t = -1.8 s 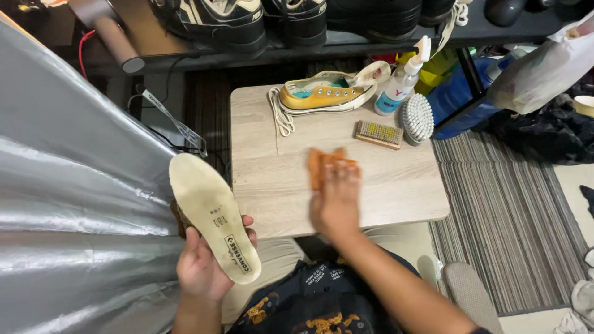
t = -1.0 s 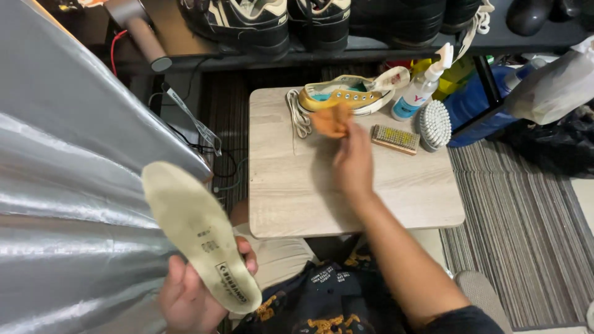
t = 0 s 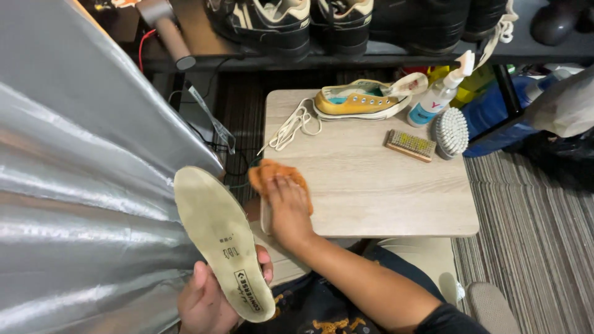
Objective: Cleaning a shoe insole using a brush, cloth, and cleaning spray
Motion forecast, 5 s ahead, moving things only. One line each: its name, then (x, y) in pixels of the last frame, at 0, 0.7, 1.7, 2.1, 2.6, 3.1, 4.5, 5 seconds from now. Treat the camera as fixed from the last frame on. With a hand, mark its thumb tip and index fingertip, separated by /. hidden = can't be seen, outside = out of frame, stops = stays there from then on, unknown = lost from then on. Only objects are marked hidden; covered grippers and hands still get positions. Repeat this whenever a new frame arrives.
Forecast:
cream Converse insole: (223, 241) (186, 228) (253, 219) (328, 226) (330, 209) (337, 202) (341, 202) (335, 195)
orange cloth: (277, 178) (433, 184) (303, 232) (356, 199) (338, 187) (368, 158) (372, 158) (352, 174)
left hand: (197, 265)/(251, 242) (163, 259)/(212, 227) (229, 224)/(270, 208) (331, 219)/(335, 214) (340, 221)/(328, 211) (341, 224)/(332, 218) (340, 218)/(325, 211) (345, 223)/(324, 176)
right hand: (274, 208)/(269, 179) (452, 207)/(451, 183) (314, 223)/(305, 209) (370, 224)/(365, 206) (341, 201)/(342, 195) (376, 170)/(373, 157) (374, 164)/(375, 160) (361, 185)/(357, 172)

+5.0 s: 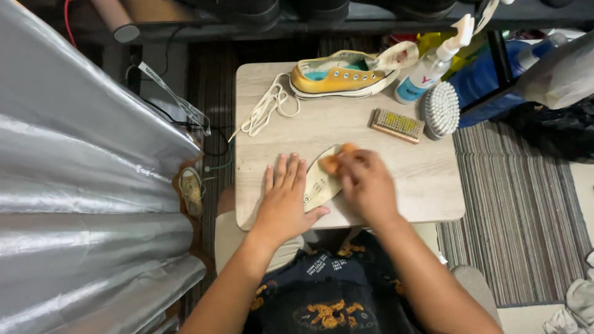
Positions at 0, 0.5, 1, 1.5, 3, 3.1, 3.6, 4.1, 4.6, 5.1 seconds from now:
cream Converse insole: (315, 191) (316, 183) (319, 191) (332, 157) (330, 204) stops
orange cloth: (334, 161) (367, 138) (320, 161) (308, 170) (359, 213) (358, 208) (366, 200) (388, 230) (392, 239) (376, 225)
left hand: (327, 216)/(303, 164) (327, 212)/(301, 164) (325, 211)/(299, 162) (310, 213)/(295, 162) (342, 209)/(338, 191) (332, 201)/(328, 186) (341, 206)/(336, 187) (330, 232)/(341, 233) (366, 279)/(398, 293) (316, 237)/(332, 215)
right hand: (345, 173)/(339, 159) (368, 153)/(366, 146) (325, 174)/(322, 168) (308, 184)/(306, 178) (390, 181)/(386, 198) (395, 190)/(388, 188) (401, 209)/(397, 186) (435, 217)/(435, 220) (437, 229)/(436, 231) (413, 216)/(426, 190)

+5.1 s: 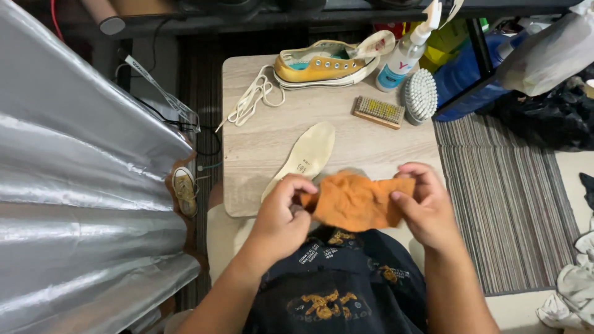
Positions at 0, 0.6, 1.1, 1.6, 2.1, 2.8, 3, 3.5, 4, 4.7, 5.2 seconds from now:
orange cloth: (357, 201) (377, 224) (364, 188) (384, 181) (400, 173) (390, 168) (422, 150) (353, 160) (352, 165) (353, 172) (337, 171)
left hand: (299, 213)/(313, 191) (374, 236)/(363, 224) (361, 205)/(349, 202) (349, 194)/(327, 151) (389, 271)/(395, 225) (393, 258)/(397, 254) (324, 181)/(321, 166) (309, 195)/(295, 160) (307, 198)/(296, 161) (302, 199)/(296, 161) (308, 195)/(297, 160)
right hand: (393, 193)/(405, 167) (422, 198)/(428, 158) (370, 168)/(368, 158) (395, 162)/(394, 157) (416, 152)/(390, 144) (428, 138)/(404, 134) (434, 140)/(447, 133) (320, 178)/(304, 162) (326, 188)/(303, 166) (315, 195)/(303, 174) (319, 184)/(311, 167)

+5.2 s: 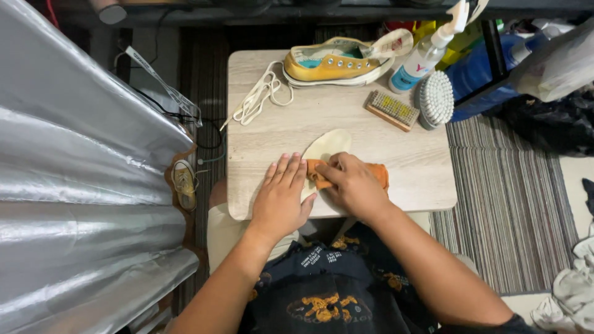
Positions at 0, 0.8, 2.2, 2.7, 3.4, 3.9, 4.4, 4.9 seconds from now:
cream Converse insole: (308, 180) (313, 172) (310, 176) (298, 184) (311, 179) (305, 178) (312, 171) (330, 187)
orange cloth: (345, 174) (332, 143) (330, 143) (309, 168) (330, 133) (313, 152) (386, 164) (390, 166)
left hand: (314, 199)/(304, 163) (314, 199)/(304, 163) (313, 197)/(292, 162) (308, 200)/(294, 162) (311, 197)/(294, 164) (312, 196)/(293, 163) (310, 188)/(288, 161) (307, 168)/(332, 159)
right hand: (326, 187)/(318, 169) (333, 156)/(333, 144) (333, 155)/(325, 139) (308, 186)/(300, 169) (329, 148)/(326, 137) (319, 161)/(310, 153) (375, 165)/(389, 138) (384, 182)/(397, 158)

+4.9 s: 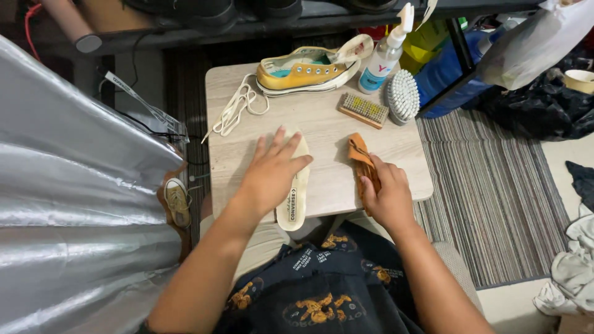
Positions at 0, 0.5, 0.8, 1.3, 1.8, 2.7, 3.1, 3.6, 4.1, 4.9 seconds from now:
cream Converse insole: (297, 182) (287, 163) (291, 164) stops
orange cloth: (363, 162) (392, 145) (364, 144) (356, 161) stops
spray bottle with blue label: (383, 60) (383, 60) (383, 60) (381, 61) (430, 43) (355, 222) (349, 220) (344, 223) (369, 215) (362, 222)
left hand: (286, 172)/(310, 160) (284, 188)/(274, 151) (293, 185)/(274, 148) (295, 182)/(275, 149) (286, 181)/(279, 156) (289, 195)/(266, 159) stops
right hand: (362, 179)/(371, 155) (393, 167)/(398, 142) (378, 152)/(391, 127) (381, 52)/(407, 29) (438, 22)/outside (338, 184)/(331, 189) (328, 184)/(321, 181) (318, 190)/(312, 184) (350, 176)/(342, 173) (338, 184)/(334, 186)

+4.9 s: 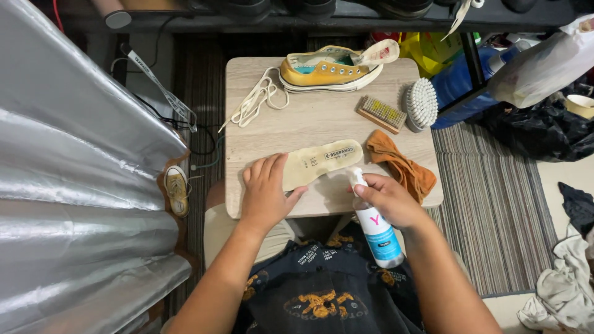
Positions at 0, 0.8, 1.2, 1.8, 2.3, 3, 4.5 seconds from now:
spray bottle with blue label: (375, 224) (384, 220) (426, 90) (415, 62) stops
right hand: (355, 184)/(350, 186) (367, 186)/(357, 178) (440, 66)/(454, 43) (434, 71)/(473, 47) (382, 123)/(389, 100) (327, 137)/(326, 132) (390, 173)/(392, 166)

